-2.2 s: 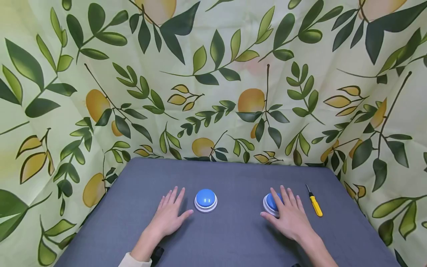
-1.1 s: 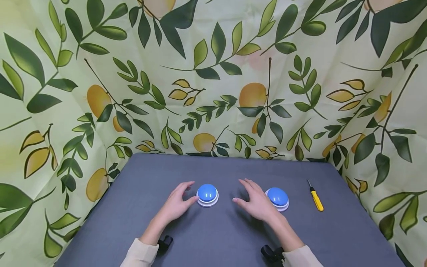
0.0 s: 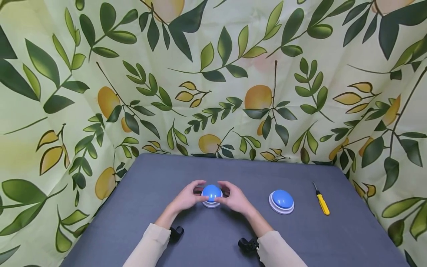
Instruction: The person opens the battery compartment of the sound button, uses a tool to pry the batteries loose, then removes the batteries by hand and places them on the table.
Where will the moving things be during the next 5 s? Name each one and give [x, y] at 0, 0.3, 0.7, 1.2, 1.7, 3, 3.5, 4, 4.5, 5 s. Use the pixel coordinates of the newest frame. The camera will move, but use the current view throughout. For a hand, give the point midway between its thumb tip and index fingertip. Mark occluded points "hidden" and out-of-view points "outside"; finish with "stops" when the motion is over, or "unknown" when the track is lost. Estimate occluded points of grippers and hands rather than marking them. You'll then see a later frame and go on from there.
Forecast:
blue and white sound button: [211, 195] [212, 195] [212, 195] [215, 191] [223, 192] [238, 189] [239, 187] [237, 183] [237, 187] [237, 188]
left hand: [209, 191] [210, 194] [211, 194] [214, 190] [222, 191] [237, 186] stops
right hand: [218, 192] [217, 194] [217, 195] [220, 191] [228, 192] [245, 187] stops

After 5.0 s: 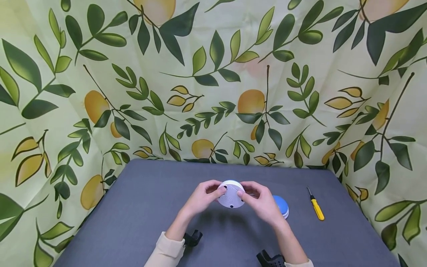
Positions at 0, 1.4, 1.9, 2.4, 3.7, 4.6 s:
blue and white sound button: [231, 194] [231, 192] [231, 190] [230, 192] [231, 193] [223, 189]
small white battery cover: hidden [237, 186] [236, 184] [235, 186] [236, 187] [229, 181]
left hand: [229, 191] [235, 193] [234, 191] [235, 193] [238, 195] [227, 190]

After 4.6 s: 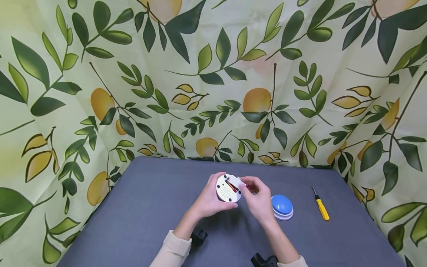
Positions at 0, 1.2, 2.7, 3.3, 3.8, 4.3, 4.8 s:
blue and white sound button: [228, 189] [211, 181] [214, 183] [220, 185] stops
red and black battery: [234, 185] [215, 176] [219, 177] [225, 180] stops
red and black battery: [232, 187] [213, 178] [217, 180] [223, 182] stops
left hand: [233, 189] [214, 182] [218, 184] [225, 187] stops
right hand: [242, 183] [236, 177] [251, 181] [288, 198] [320, 209] [324, 216] [326, 213]

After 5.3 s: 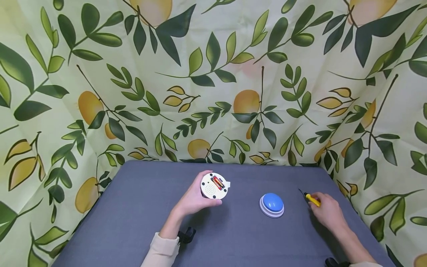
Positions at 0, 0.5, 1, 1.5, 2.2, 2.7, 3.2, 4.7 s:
yellow-handled screwdriver: [310, 198] [302, 196] [293, 189] [278, 186] [259, 183] [251, 184] stops
right hand: [316, 202] [309, 197] [299, 189] [284, 186] [264, 183] [255, 183] [254, 183] [254, 188]

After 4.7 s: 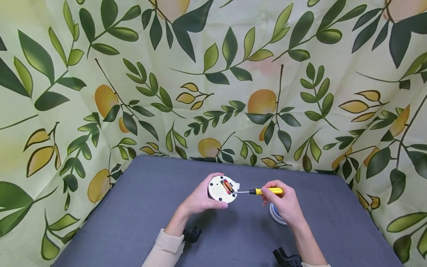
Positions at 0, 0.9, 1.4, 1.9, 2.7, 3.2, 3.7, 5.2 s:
blue and white sound button: [223, 190] [224, 189] [230, 195] [232, 198] [233, 200] stops
red and black battery: [228, 185] [229, 185] [237, 192] [239, 196] [240, 199] [240, 202] [243, 206] [242, 208]
red and black battery: [226, 188] [227, 188] [233, 194] [236, 197] [237, 200] stops
left hand: [228, 192] [227, 191] [233, 197] [236, 199] [236, 202] [237, 204] stops
right hand: [266, 193] [271, 189] [271, 186] [264, 189] [265, 194] stops

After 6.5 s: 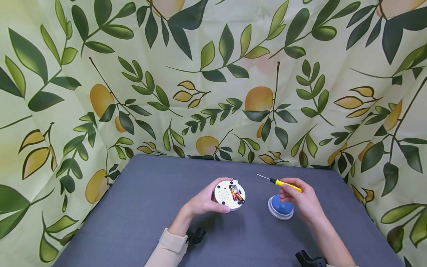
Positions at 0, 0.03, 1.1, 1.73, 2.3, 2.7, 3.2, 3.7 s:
yellow-handled screwdriver: [281, 183] [282, 184] [323, 196] [320, 206] [321, 211] stops
right hand: [285, 185] [286, 185] [328, 197] [327, 216] [325, 211] [310, 196] [288, 192] [266, 197]

